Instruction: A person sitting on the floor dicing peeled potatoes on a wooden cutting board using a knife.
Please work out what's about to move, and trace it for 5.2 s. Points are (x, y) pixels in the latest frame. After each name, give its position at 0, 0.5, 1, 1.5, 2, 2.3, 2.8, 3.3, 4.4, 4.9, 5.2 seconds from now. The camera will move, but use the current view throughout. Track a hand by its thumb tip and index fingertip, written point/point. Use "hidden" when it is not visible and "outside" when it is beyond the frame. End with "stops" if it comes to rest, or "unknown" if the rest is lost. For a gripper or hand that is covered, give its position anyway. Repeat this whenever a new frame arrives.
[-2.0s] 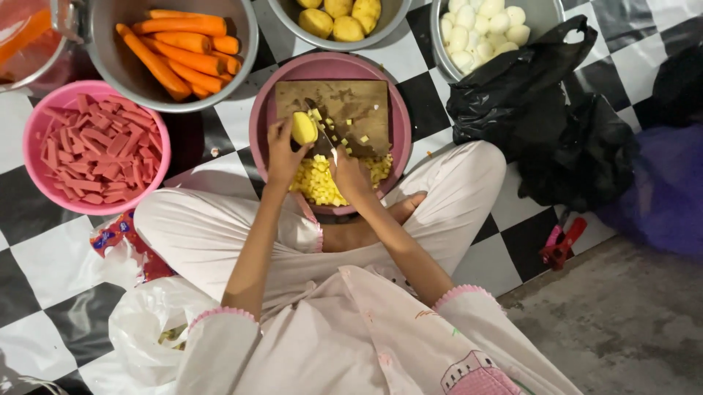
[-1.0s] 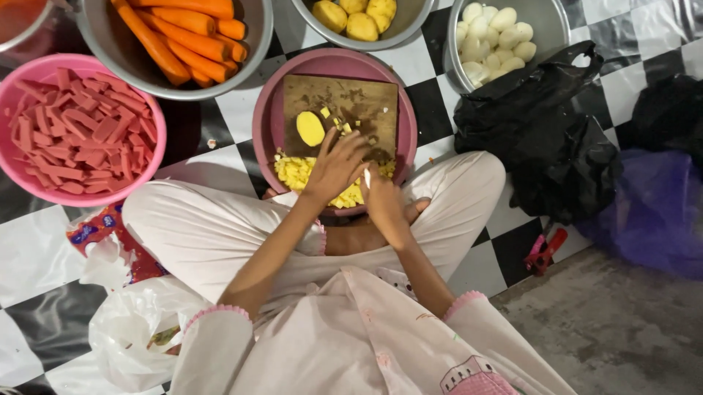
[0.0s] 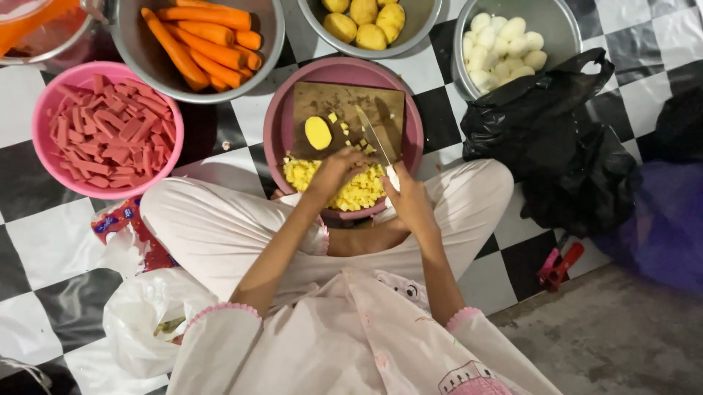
white-handled knife: (380, 149) (380, 154) (334, 139) (337, 138) (328, 148) (332, 149) (339, 147) (331, 144) (316, 129) (315, 135) (318, 135)
peeled potato piece: (317, 133) (317, 133) (318, 131) (319, 131) (308, 143) (307, 143) (311, 142) stops
diced potato cubes: (346, 187) (345, 184) (321, 177) stops
left hand: (366, 169)/(367, 162) (348, 171)/(351, 160) (312, 130)/(307, 125) (309, 131)/(304, 125) (299, 144)/(293, 142) (321, 160)/(295, 130) (321, 161)/(299, 126) (312, 147)/(298, 127) (309, 144)/(301, 134) stops
right hand: (380, 179)/(390, 167) (379, 180)/(388, 168) (339, 170)/(346, 158) (340, 165)/(347, 154) (331, 171)/(340, 159) (333, 174)/(343, 163) (341, 172)/(350, 164) (334, 171)/(344, 160) (323, 159)/(333, 149) (317, 162)/(330, 152) (323, 163)/(335, 155)

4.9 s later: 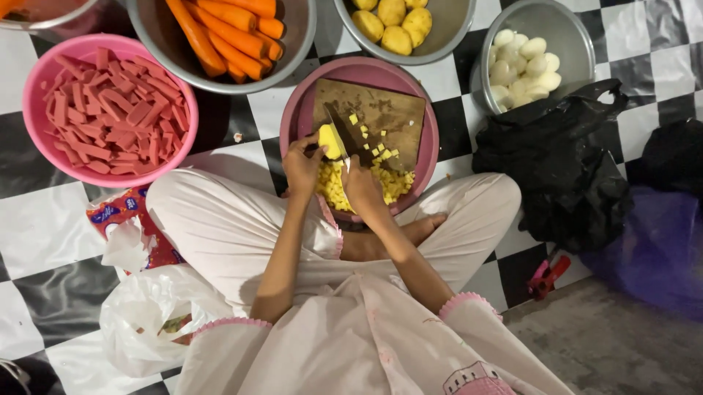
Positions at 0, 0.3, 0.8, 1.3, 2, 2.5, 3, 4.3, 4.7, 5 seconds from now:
white-handled knife: (339, 140) (338, 138) (336, 141) (337, 140) (333, 143) (331, 144) (330, 145) (385, 140) (362, 151) (360, 151)
peeled potato piece: (330, 142) (332, 141) (330, 143) (334, 139) (332, 142) (332, 142) (333, 142) (340, 130) (341, 140) (342, 139)
left hand: (326, 147)/(318, 138) (328, 147)/(321, 137) (327, 146)/(320, 138) (328, 143)/(320, 137) (326, 144)/(318, 139) (323, 145)/(319, 141) (323, 142)/(318, 138) (351, 144)/(327, 127) (335, 154)/(336, 126) (337, 156)/(333, 129)
right hand: (341, 168)/(351, 158) (341, 168)/(352, 159) (338, 172)/(350, 162) (338, 168)/(349, 159) (335, 172)/(348, 160) (335, 170)/(347, 161) (331, 174)/(344, 163) (380, 170)/(390, 164) (365, 181)/(377, 169) (361, 181)/(370, 171)

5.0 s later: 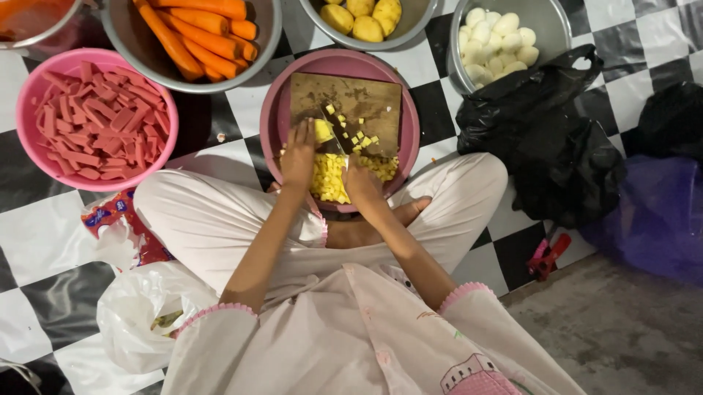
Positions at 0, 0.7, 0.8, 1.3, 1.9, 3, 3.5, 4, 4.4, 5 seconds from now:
white-handled knife: (338, 140) (328, 127) (327, 124) (329, 130) (325, 138) (311, 134) (312, 139) (307, 138) (308, 147) (316, 136)
peeled potato piece: (322, 131) (325, 132) (323, 131) (325, 134) (318, 134) (315, 133) (313, 136) (310, 137) (306, 139) (313, 131)
left hand: (319, 149)/(311, 121) (320, 145)/(314, 123) (319, 145)/(314, 123) (323, 147)/(314, 125) (321, 150)/(308, 124) (317, 140)/(313, 130) (315, 142)/(309, 129) (312, 142)/(304, 127) (308, 146)/(296, 130) (310, 139)/(307, 135)
right hand: (341, 170)/(352, 160) (333, 160)/(343, 151) (332, 155)/(344, 146) (329, 160)/(343, 150) (326, 168)/(339, 161) (316, 162)/(330, 152) (317, 170)/(333, 158) (312, 168)/(327, 159) (316, 174)/(330, 163) (319, 165)/(333, 156)

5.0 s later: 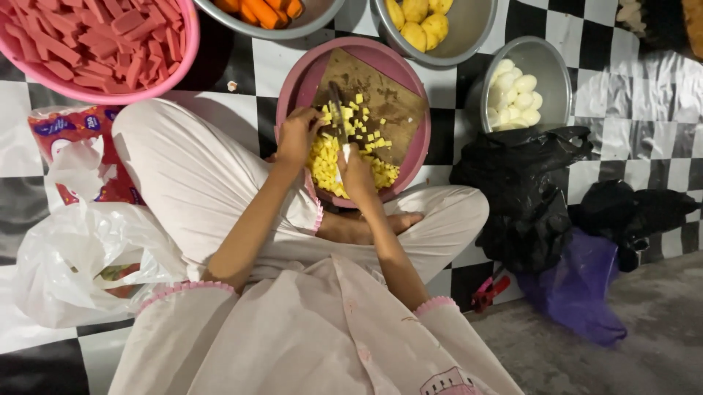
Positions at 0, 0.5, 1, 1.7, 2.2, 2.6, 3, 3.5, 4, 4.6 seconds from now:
white-handled knife: (341, 122) (330, 128) (353, 137) (377, 177) (381, 186) (412, 189) (424, 184) (423, 174) (423, 172) (386, 144)
peeled potato piece: (333, 115) (331, 114) (337, 116) (361, 116) (361, 116) (361, 118) (376, 133) hidden hidden hidden
diced potato cubes: (341, 169) (341, 169) (341, 169) (341, 169) (341, 169) (359, 169) (356, 165) (337, 155) (355, 162) (365, 170)
left hand: (325, 121)/(324, 116) (321, 123)/(318, 113) (326, 121)/(325, 107) (372, 166)/(384, 155) (378, 187)/(388, 176) (372, 144)/(357, 100) (390, 128)/(384, 98) (393, 185)/(400, 176) (395, 168)/(401, 155) (333, 118)/(342, 117)
right hand: (336, 152)/(348, 147) (330, 157)/(339, 154) (352, 166)/(362, 160) (391, 198)/(396, 185) (395, 206)/(397, 191) (417, 205)/(423, 193) (427, 201)/(433, 196) (426, 198)/(433, 194) (426, 196)/(433, 191) (401, 177)/(416, 157)

